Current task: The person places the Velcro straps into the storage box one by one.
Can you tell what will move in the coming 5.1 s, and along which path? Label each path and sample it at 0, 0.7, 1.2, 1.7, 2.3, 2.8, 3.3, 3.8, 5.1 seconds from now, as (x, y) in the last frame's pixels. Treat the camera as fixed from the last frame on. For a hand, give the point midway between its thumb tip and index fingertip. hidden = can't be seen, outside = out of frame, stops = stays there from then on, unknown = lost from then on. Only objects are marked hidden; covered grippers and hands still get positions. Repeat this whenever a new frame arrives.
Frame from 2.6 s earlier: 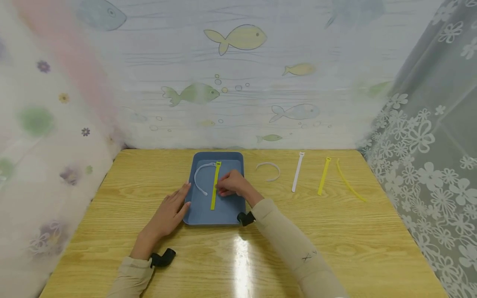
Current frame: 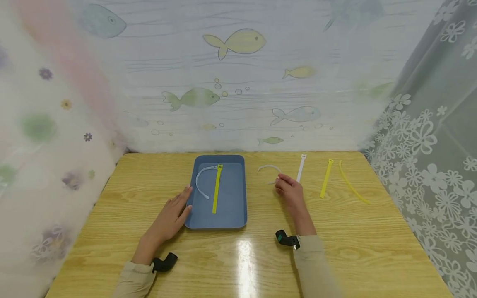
right hand: (274, 178) (281, 168) (280, 165) (277, 168) (276, 170) (277, 169) (277, 169) (277, 169) (277, 165)

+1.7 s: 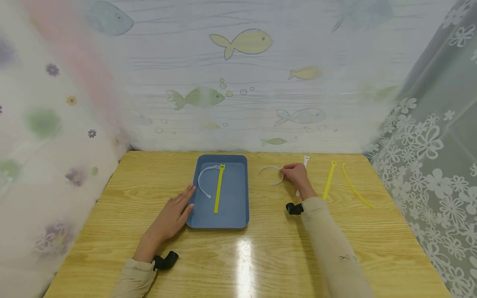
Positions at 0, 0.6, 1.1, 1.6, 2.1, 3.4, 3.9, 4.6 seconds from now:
curved white Velcro strap: (281, 171) (281, 169) (281, 168) (281, 168) (282, 167) (283, 167) (276, 168) (263, 170)
right hand: (280, 169) (278, 171) (279, 170) (280, 170) (280, 170) (280, 166) (273, 166) (261, 167)

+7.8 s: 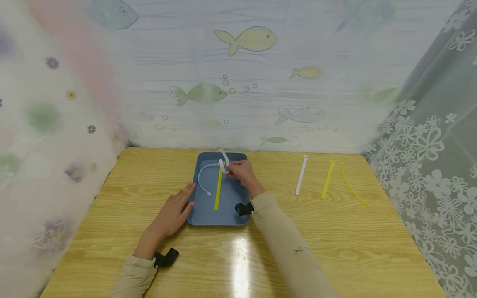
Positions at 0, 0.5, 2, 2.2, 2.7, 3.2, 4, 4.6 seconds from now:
right hand: (226, 167) (226, 169) (228, 163) (234, 164) (252, 172) (273, 177) (295, 172) (299, 167)

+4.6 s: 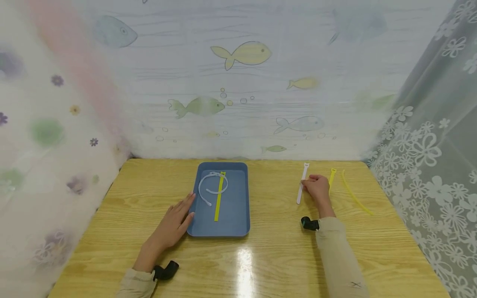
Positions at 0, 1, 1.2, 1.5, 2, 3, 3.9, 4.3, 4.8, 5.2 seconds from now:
straight white Velcro strap: (303, 183) (300, 183) (300, 183) (302, 185) (302, 184) (291, 176) (272, 191) (262, 200) (251, 208) (241, 205)
right hand: (302, 178) (299, 183) (298, 183) (301, 182) (299, 179) (289, 174) (269, 189) (259, 198) (247, 208) (239, 205)

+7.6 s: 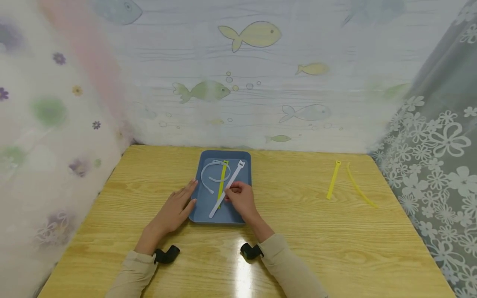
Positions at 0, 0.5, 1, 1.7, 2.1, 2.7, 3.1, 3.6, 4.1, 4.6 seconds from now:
straight white Velcro strap: (227, 189) (220, 196) (215, 191) (230, 199) stops
right hand: (224, 188) (217, 193) (216, 186) (229, 188) (246, 178) (278, 177) (293, 183) (313, 186) (333, 187) (338, 183)

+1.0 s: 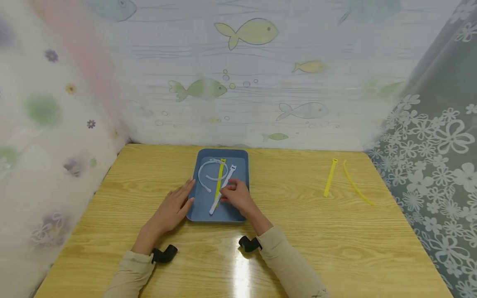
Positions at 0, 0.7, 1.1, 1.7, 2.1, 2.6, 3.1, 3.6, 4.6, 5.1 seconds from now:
straight white Velcro strap: (222, 190) (237, 197) stops
straight yellow Velcro strap: (330, 178) (330, 178) (330, 178) (330, 178) (330, 178) (330, 178) (330, 178) (330, 178) (342, 178) (341, 177)
right hand: (223, 184) (236, 186) (254, 177) (285, 175) (299, 181) (319, 183) (339, 185) (344, 181) stops

